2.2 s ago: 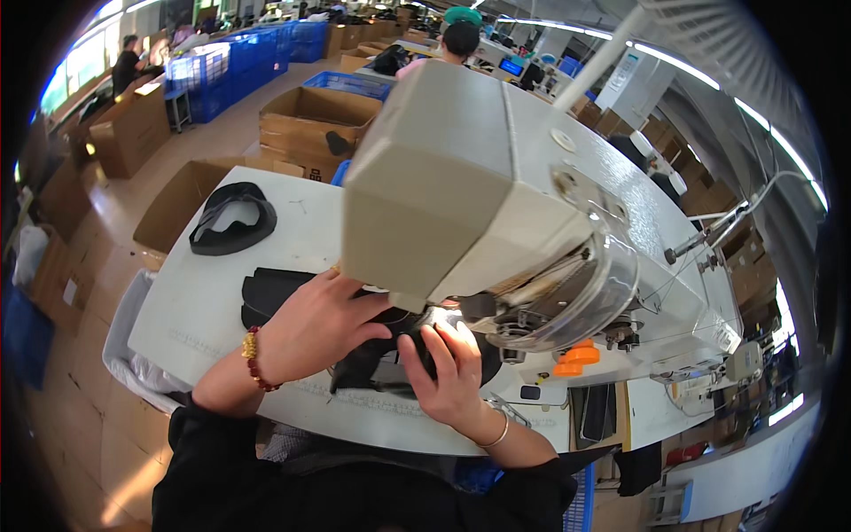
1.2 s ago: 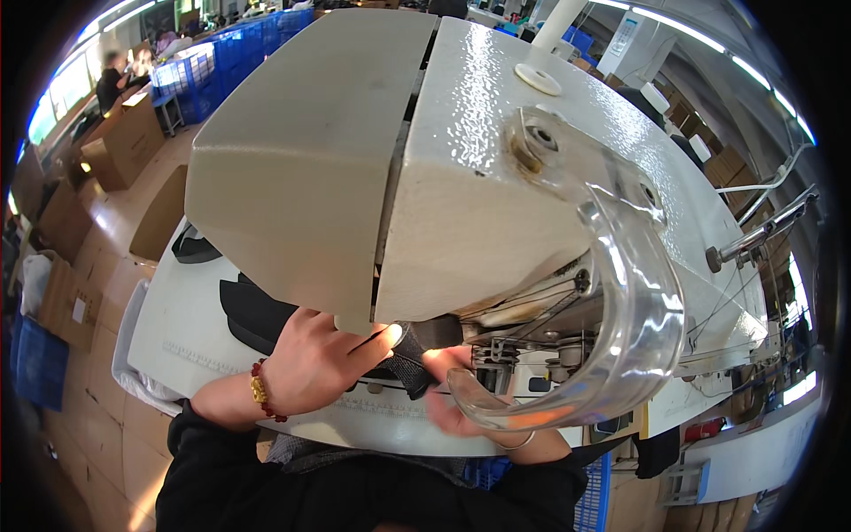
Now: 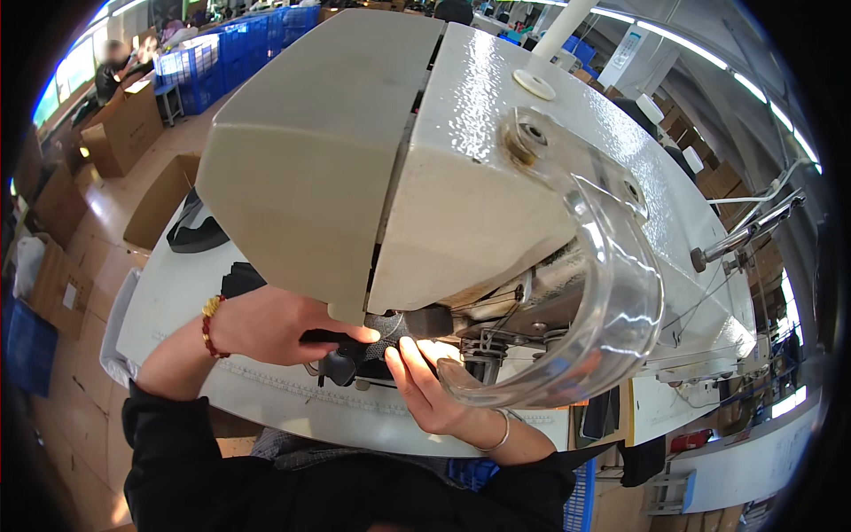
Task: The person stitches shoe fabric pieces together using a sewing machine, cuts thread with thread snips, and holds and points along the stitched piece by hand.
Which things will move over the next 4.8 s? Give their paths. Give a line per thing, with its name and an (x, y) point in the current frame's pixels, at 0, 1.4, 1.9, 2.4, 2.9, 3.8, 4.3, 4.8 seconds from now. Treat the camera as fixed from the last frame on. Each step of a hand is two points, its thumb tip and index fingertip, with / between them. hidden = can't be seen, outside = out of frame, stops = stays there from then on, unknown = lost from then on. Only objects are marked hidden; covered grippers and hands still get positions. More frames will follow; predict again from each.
black shoe upper: (372, 354) (403, 364) (400, 366) (404, 363) (403, 360) (397, 357) (400, 358) (392, 374)
black curved fabric strip: (326, 335) (346, 381) (340, 392) (349, 391) (354, 377) (364, 349) (370, 347) (380, 341)
left hand: (329, 352)/(364, 342) (345, 343)/(375, 323) (347, 380)/(372, 369) (354, 384)/(377, 369) (367, 345)/(383, 324) (354, 334)/(358, 329) (354, 351)/(358, 330) (360, 363)/(356, 350)
right hand: (411, 372)/(395, 356) (390, 363)/(397, 363) (389, 373)/(404, 385) (378, 397)/(383, 399) (396, 373)/(407, 405) (394, 371)/(409, 378) (405, 396)/(405, 372) (392, 396)/(421, 386)

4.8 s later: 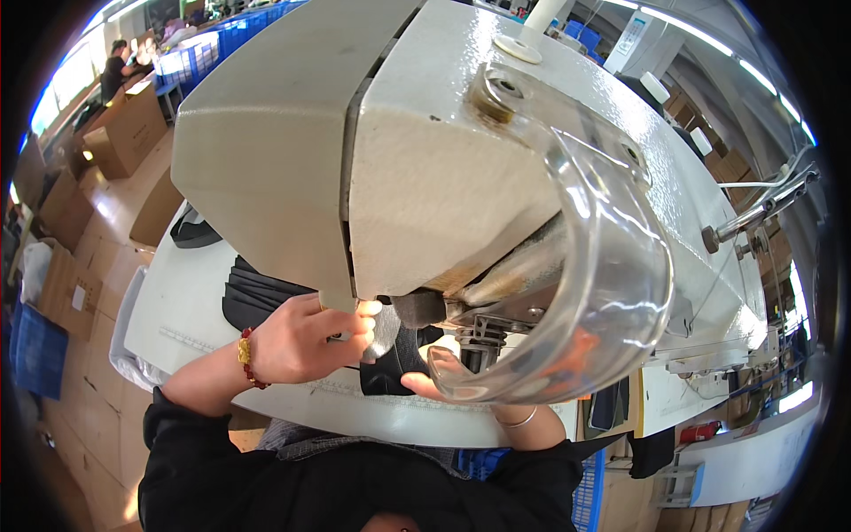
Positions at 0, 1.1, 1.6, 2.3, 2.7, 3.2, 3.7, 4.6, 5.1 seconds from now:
black shoe upper: (395, 363) (412, 337) (379, 311) (285, 295) (175, 203) (190, 236) (217, 222) (202, 228) (202, 228)
black shoe upper: hidden hidden hidden hidden hidden hidden (500, 474) (577, 466) (359, 342)
metal thread snips: hidden hidden hidden (449, 321) (511, 397) stops
left hand: (362, 352)/(357, 339) (365, 301)/(372, 270) (379, 300)/(383, 249) (349, 267)/(357, 241) (239, 264)/(230, 237) (194, 213)/(197, 197) (200, 214)/(201, 192) (300, 358)/(314, 327) (296, 311)/(324, 279)
right hand: (396, 386)/(426, 375) (415, 363)/(417, 340) (425, 345)/(429, 330) (446, 342)/(442, 320) (559, 367)/(543, 357) (612, 457)/(608, 451) (502, 473)/(519, 470) (616, 460)/(628, 452) (387, 347)/(375, 338)

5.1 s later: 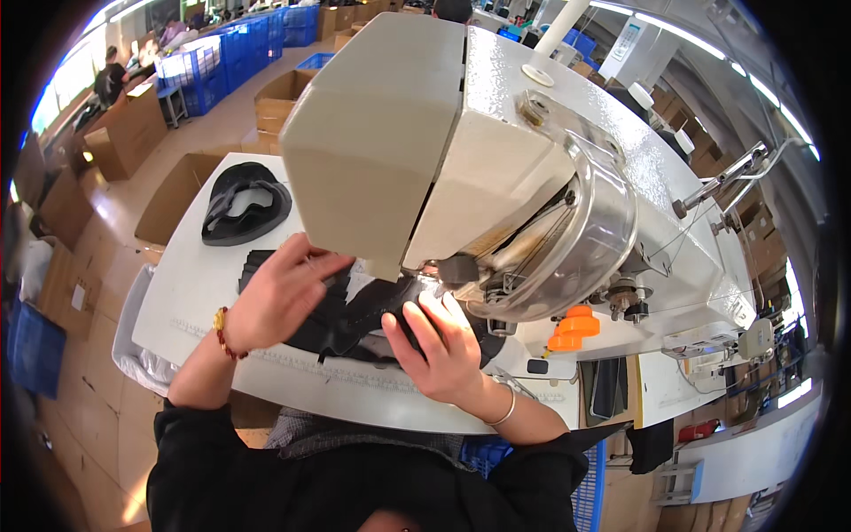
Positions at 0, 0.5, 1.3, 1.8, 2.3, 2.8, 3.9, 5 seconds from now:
black shoe upper: (379, 326) (396, 335) (403, 337) (425, 332) (403, 331) (383, 332) (422, 343) (423, 335)
black curved fabric strip: (306, 299) (289, 286) (289, 277) (283, 290) (294, 291) (351, 315) (397, 310) (372, 365)
left hand: (319, 296)/(348, 265) (385, 336)/(395, 312) (391, 320)/(401, 299) (397, 330)/(403, 305) (387, 317)/(397, 304) (345, 342)/(388, 318) (404, 328)/(409, 305) (374, 352)/(392, 338)
right hand: (405, 331)/(395, 321) (418, 345)/(408, 331) (424, 356)/(421, 332) (457, 332)/(466, 294) (429, 337)/(420, 320) (435, 338)/(417, 318) (408, 345)/(406, 338) (395, 367)/(404, 370)

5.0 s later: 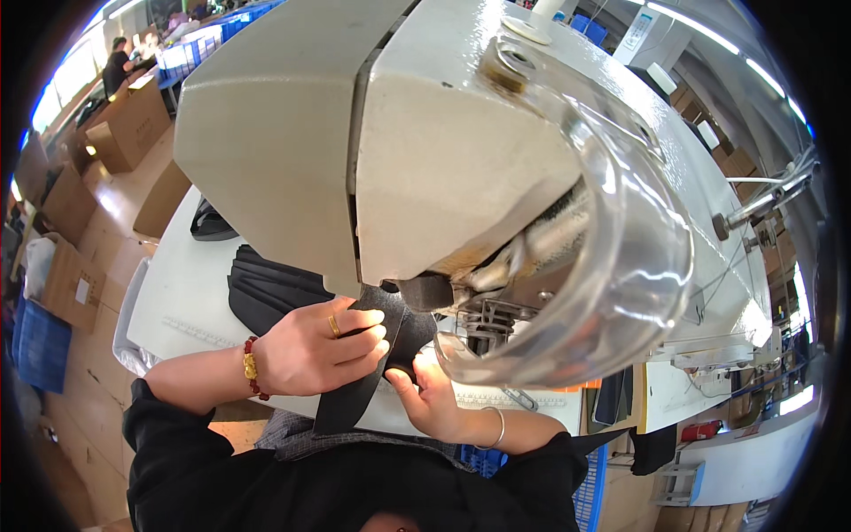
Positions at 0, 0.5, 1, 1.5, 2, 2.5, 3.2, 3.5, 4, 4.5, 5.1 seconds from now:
black shoe upper: (412, 339) (406, 341) (402, 337) (410, 336) (410, 331) (395, 363) (414, 332) (411, 317) (395, 294) (316, 232) (235, 165)
black curved fabric strip: (355, 372) (359, 354) (355, 345) (368, 333) (375, 319) (382, 325) (396, 316) hidden hidden hidden hidden
metal thread snips: (520, 396) hidden hidden hidden hidden hidden hidden hidden (422, 316) (442, 310) (513, 388)
left hand: (358, 359)/(376, 345) (366, 321)/(378, 309) (381, 316)/(382, 296) (354, 316)/(363, 313) (361, 309)/(370, 282) (367, 349)/(357, 336) (383, 306)/(375, 292) (378, 306)/(365, 272) (387, 289)/(388, 246) (381, 287)/(384, 258) (259, 239)/(253, 221)
right hand: (383, 372)/(394, 373) (404, 350)/(415, 373) (420, 346)/(412, 340) (401, 363)/(422, 367) (410, 372)/(415, 331) (419, 386)/(414, 324) (456, 338)/(442, 305) (427, 341)/(422, 318) (436, 331)/(425, 319) (452, 321)/(443, 304) (541, 363)/(526, 344)

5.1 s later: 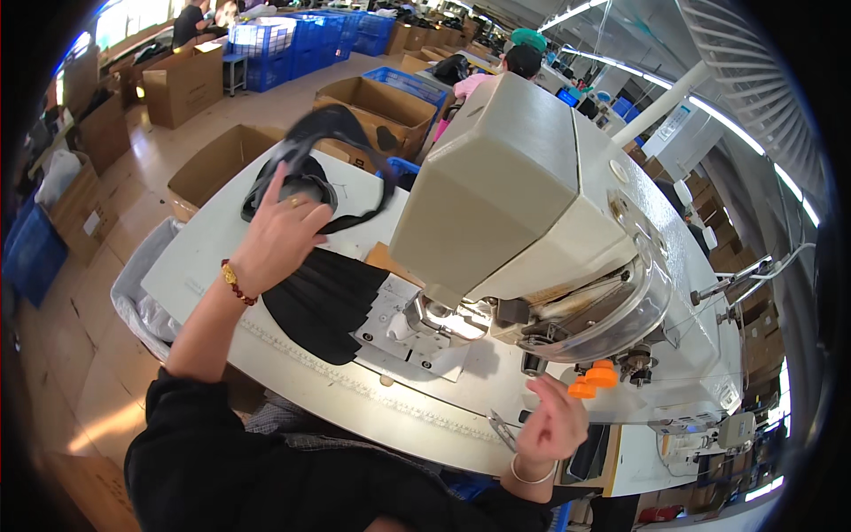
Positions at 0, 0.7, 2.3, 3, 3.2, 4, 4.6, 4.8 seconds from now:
black shoe upper: (332, 166) (260, 189) (284, 200) stops
black shoe upper: hidden (481, 524) (468, 525) outside (514, 470) (415, 361) (419, 360) (442, 361)
black curved fabric strip: hidden hidden hidden (305, 324) (306, 324) (333, 274) stops
left hand: (319, 239)/(321, 221) (260, 182)/(265, 164) (276, 264)/(285, 254) (318, 372)/(343, 349) (326, 371)/(347, 352) (413, 350)/(429, 331) (413, 348)/(430, 333) (416, 342)/(435, 326)
right hand: (545, 400)/(538, 381) (497, 530)/(499, 531) outside/(504, 527) outside/(582, 529) (553, 478)/(568, 455) (432, 377)/(429, 357) (431, 387)/(440, 356) (465, 377)/(479, 344)

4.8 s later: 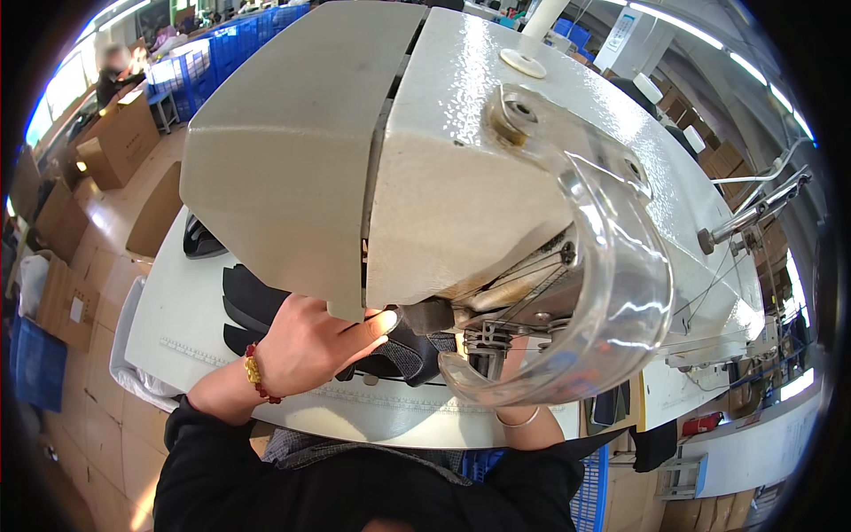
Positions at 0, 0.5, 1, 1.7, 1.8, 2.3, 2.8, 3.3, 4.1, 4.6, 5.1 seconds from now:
black shoe upper: (406, 356) (393, 357) (389, 355) (373, 353) (372, 353) (389, 368) (408, 364) (403, 360) (410, 358) (406, 352) (409, 349)
black curved fabric strip: (266, 301) (264, 310) (268, 313) (329, 339) (332, 340) (368, 329) (380, 335) (348, 384) (355, 390) (359, 366) (368, 353)
left hand: (373, 343)/(386, 322) (377, 347)/(389, 320) (381, 342)/(391, 318) (328, 363)/(365, 343) (332, 361)/(368, 338) (372, 367)/(385, 332) (394, 353)/(390, 340) (336, 358)/(371, 349) (359, 371)/(381, 357) (379, 327)/(389, 309) (366, 332)/(371, 311)
right hand: (446, 359)/(453, 319) (406, 360)/(404, 333) (423, 353)/(408, 340) (422, 355)/(408, 336) (423, 354)/(413, 331) (401, 368)/(403, 353) (399, 372)/(393, 369) (391, 366)/(400, 369) (387, 391)/(384, 386) (415, 374)/(406, 365) (409, 365)/(416, 347)

